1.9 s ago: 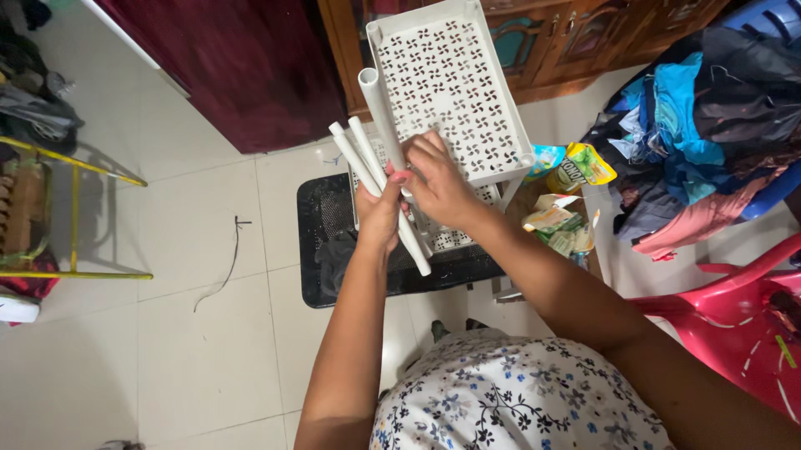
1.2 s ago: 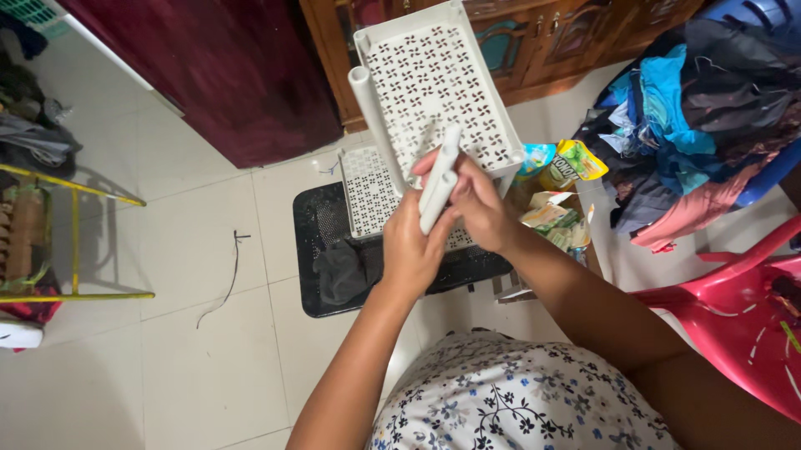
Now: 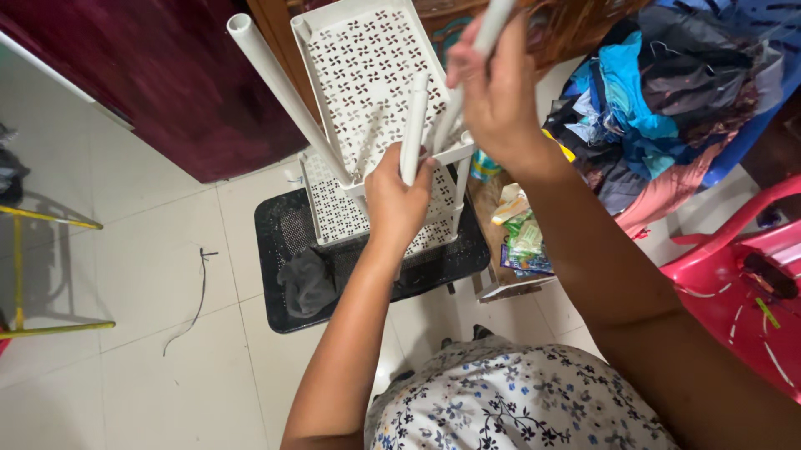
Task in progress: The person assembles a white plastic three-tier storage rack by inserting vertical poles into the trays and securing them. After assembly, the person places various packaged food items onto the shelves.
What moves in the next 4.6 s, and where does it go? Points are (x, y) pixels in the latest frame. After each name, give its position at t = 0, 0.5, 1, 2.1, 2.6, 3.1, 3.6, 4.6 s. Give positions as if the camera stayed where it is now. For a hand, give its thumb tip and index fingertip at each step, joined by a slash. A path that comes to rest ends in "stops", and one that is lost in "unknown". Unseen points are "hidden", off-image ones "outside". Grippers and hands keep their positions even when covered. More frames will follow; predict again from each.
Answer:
white plastic tiered rack: (380, 112) (381, 119) (390, 125) (377, 113) (396, 121) (430, 115) (443, 113) (448, 114)
white plastic pole: (469, 69) (486, 69) (489, 84) (444, 75) (404, 92) (344, 100) (322, 86) (319, 27)
white plastic pole: (413, 131) (405, 158) (394, 176) (398, 137) (337, 154) (389, 221) (369, 191) (384, 174)
white plastic pole: (409, 156) (403, 176) (394, 194) (394, 161) (342, 171) (380, 218) (361, 198) (386, 189)
left hand: (429, 161)/(420, 157) (421, 179)/(414, 182) (416, 195)/(411, 198) (403, 170)/(403, 160) (377, 170)/(352, 153) (401, 199)/(391, 190) (374, 171)/(372, 174) (398, 153)/(385, 136)
right hand: (463, 50)/(472, 39) (473, 70)/(471, 73) (474, 108)/(470, 107) (468, 134)/(435, 130) (437, 161)/(434, 158) (411, 185)/(401, 171) (431, 138)/(432, 135) (425, 200)/(406, 143)

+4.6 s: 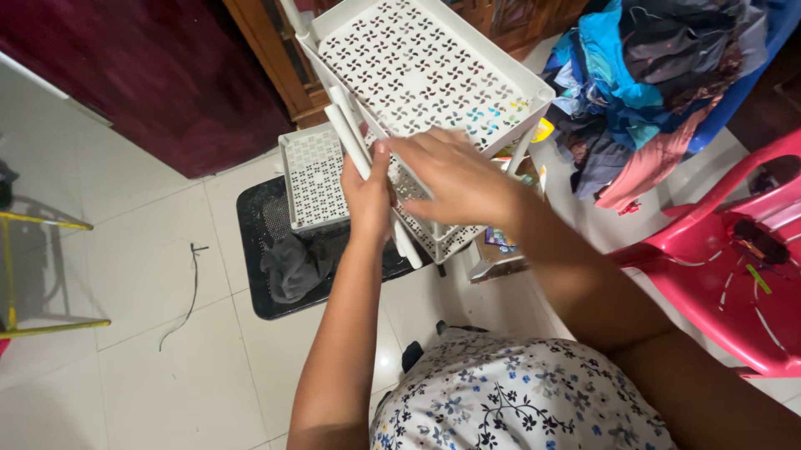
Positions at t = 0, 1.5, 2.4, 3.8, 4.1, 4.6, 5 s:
white plastic tiered rack: (425, 106) (377, 95) (365, 115) (365, 115) (365, 115) (381, 111) (377, 111)
white plastic pole: (290, 15) hidden hidden outside stops
white plastic pole: (369, 169) (361, 185) (389, 96) (291, 135) stops
white plastic pole: (372, 185) (364, 207) (298, 209) (335, 230) (363, 133) (465, 55) (445, 54)
left hand: (382, 147)/(369, 129) (380, 193)/(384, 171) (309, 176)/(308, 176) (358, 206)/(358, 208) (395, 108)/(400, 133) (440, 137)/(441, 126) (448, 150)/(447, 147)
right hand: (409, 197)/(388, 138) (384, 140)/(378, 132) (390, 95)/(387, 90) (380, 169)/(370, 156) (423, 187)/(395, 158) (462, 98)/(453, 92) (461, 122)/(450, 114)

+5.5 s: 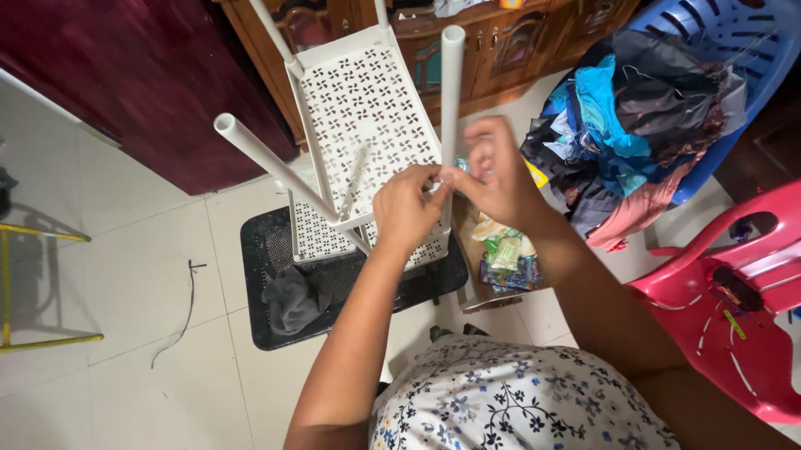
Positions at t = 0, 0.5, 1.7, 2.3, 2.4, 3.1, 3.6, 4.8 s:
white plastic tiered rack: (367, 138) (391, 155) stops
white perforated plastic tray: (318, 222) (318, 222) (305, 211) (290, 230) (270, 247) (181, 277) (217, 245) (235, 246)
dark gray cloth: (290, 301) (290, 301) (290, 301) (290, 301) (290, 301) (298, 292) (239, 194) (259, 191)
left hand: (454, 181)/(440, 174) (418, 224)/(411, 223) (272, 285)/(277, 282) (274, 281)/(279, 284) (273, 278)/(280, 282) (192, 330)/(181, 331) (221, 303)/(208, 299) (221, 320)/(202, 301)
right hand: (454, 165)/(467, 142) (423, 229)/(435, 228) (320, 271)/(315, 267) (310, 275)/(309, 276) (288, 296)/(279, 296) (297, 275)/(313, 259) (245, 207)/(244, 195) (247, 201)/(221, 186)

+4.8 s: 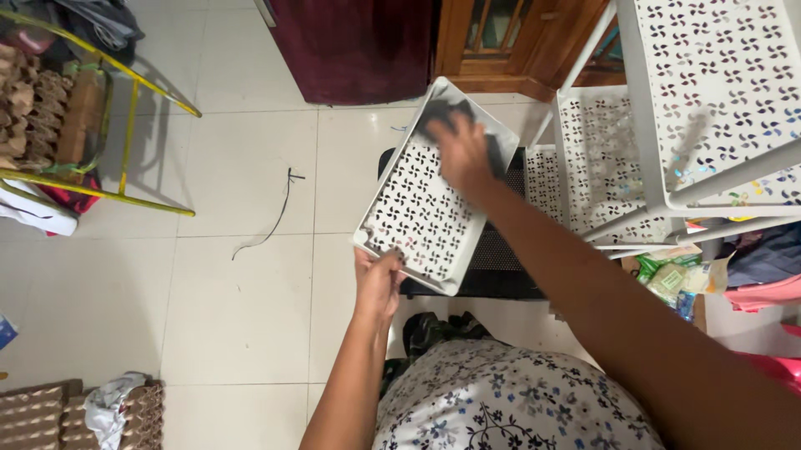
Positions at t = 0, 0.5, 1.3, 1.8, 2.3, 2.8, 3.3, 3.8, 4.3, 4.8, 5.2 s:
white plastic tiered rack: (676, 138) (676, 138) (676, 138) (676, 138) (676, 138) (676, 138) (676, 138) (676, 138) (695, 153) (687, 149) (681, 146)
white plastic pole: (738, 175) (738, 175) (738, 175) (738, 175) (738, 175) (738, 175) (738, 175) (738, 175) outside outside outside
white plastic pole: (745, 211) (745, 211) (745, 211) (745, 211) (745, 211) (745, 211) (745, 211) (745, 211) outside outside outside
white perforated plastic tray: (434, 188) (424, 151) (440, 176) (423, 177) (373, 220) (390, 160) (456, 156) (459, 235) (453, 279) (498, 216) (515, 208)
dark gray cloth: (461, 135) (414, 219) (400, 188) (464, 198) (437, 206) hidden hidden hidden hidden hidden hidden
left hand: (398, 259)/(383, 233) (393, 234)/(370, 209) (402, 251)/(380, 214) (394, 249)/(371, 213) (352, 255)/(331, 241) (360, 247)/(334, 216) (391, 228)/(415, 205) (481, 319)/(449, 263) (493, 350)/(452, 295) (516, 311)/(482, 251) (530, 314)/(491, 242)
right hand: (450, 142)/(432, 117) (409, 245)/(395, 229) (410, 203)/(392, 202) (450, 187)/(448, 181) (440, 184)/(432, 174) (436, 207)/(446, 192) (544, 226)/(537, 170) (646, 227)/(668, 211) (714, 196)/(675, 191) outside/(768, 183) outside

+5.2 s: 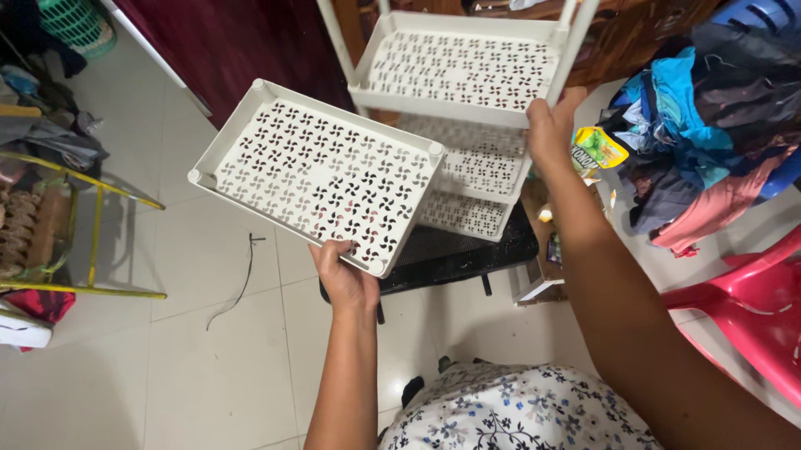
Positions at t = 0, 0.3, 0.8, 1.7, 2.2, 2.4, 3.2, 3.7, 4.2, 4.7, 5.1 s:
white plastic tiered rack: (457, 112) (449, 118) (378, 97) stops
white plastic pole: (571, 53) (565, 49) outside stops
white plastic pole: (566, 18) (535, 14) outside outside hidden hidden hidden hidden hidden hidden hidden
white perforated plastic tray: (319, 176) (321, 176) (322, 145) (397, 73) (387, 15) outside outside outside outside outside outside
left hand: (348, 247)/(321, 207) (352, 241)/(323, 205) (384, 202)/(349, 184) (377, 116)/(369, 103) (351, 74)/(350, 61) (281, 86)/(303, 49) (230, 20)/outside (229, 9)/outside (221, 8)/outside outside outside
right hand: (539, 102)/(558, 89) (536, 98)/(553, 90) (445, 178)/(449, 147) (463, 121)/(444, 124) (434, 60)/(413, 63) (447, 3)/(418, 18) outside outside outside outside outside

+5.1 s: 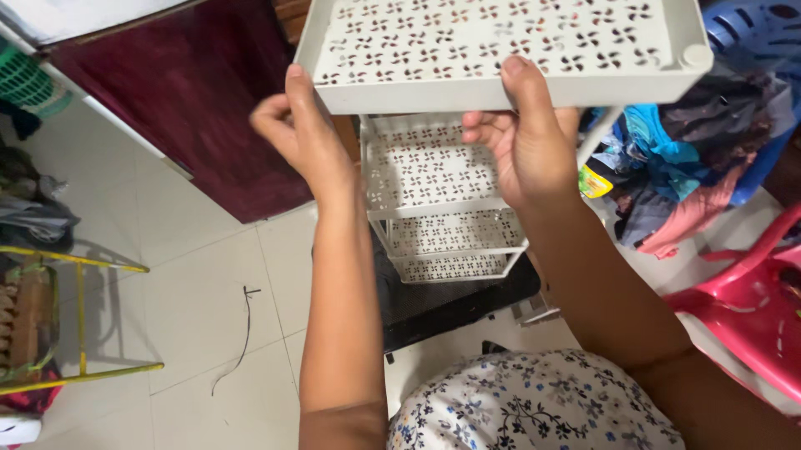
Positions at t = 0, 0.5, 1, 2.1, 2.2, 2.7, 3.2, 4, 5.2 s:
white plastic tiered rack: (441, 194) (441, 194) (486, 180) (486, 183) (485, 184) (460, 196) (452, 203) (467, 200) (488, 185)
white plastic pole: (597, 135) (597, 135) (608, 116) (607, 122) (605, 122) (550, 162) (536, 172) (495, 181) (456, 151)
white perforated plastic tray: (494, 44) (481, 32) (472, 34) (465, 31) (464, 30) (443, 21) (435, 31) (510, 64) (500, 46)
left hand: (286, 67)/(289, 88) (471, 73)/(458, 51) (540, 86)/(539, 40) (523, 74)/(534, 34) (522, 74)/(532, 30) (511, 82)/(501, 51) (497, 90)/(490, 64) (436, 67)/(426, 89) (446, 134)/(384, 56)
right hand: (515, 64)/(492, 65) (563, 115)/(592, 112) (585, 101)/(585, 85) (575, 118)/(580, 102) (574, 117)/(578, 102) (510, 151)/(518, 136) (502, 157)/(506, 143) (477, 171)/(451, 160) (523, 80)/(512, 46)

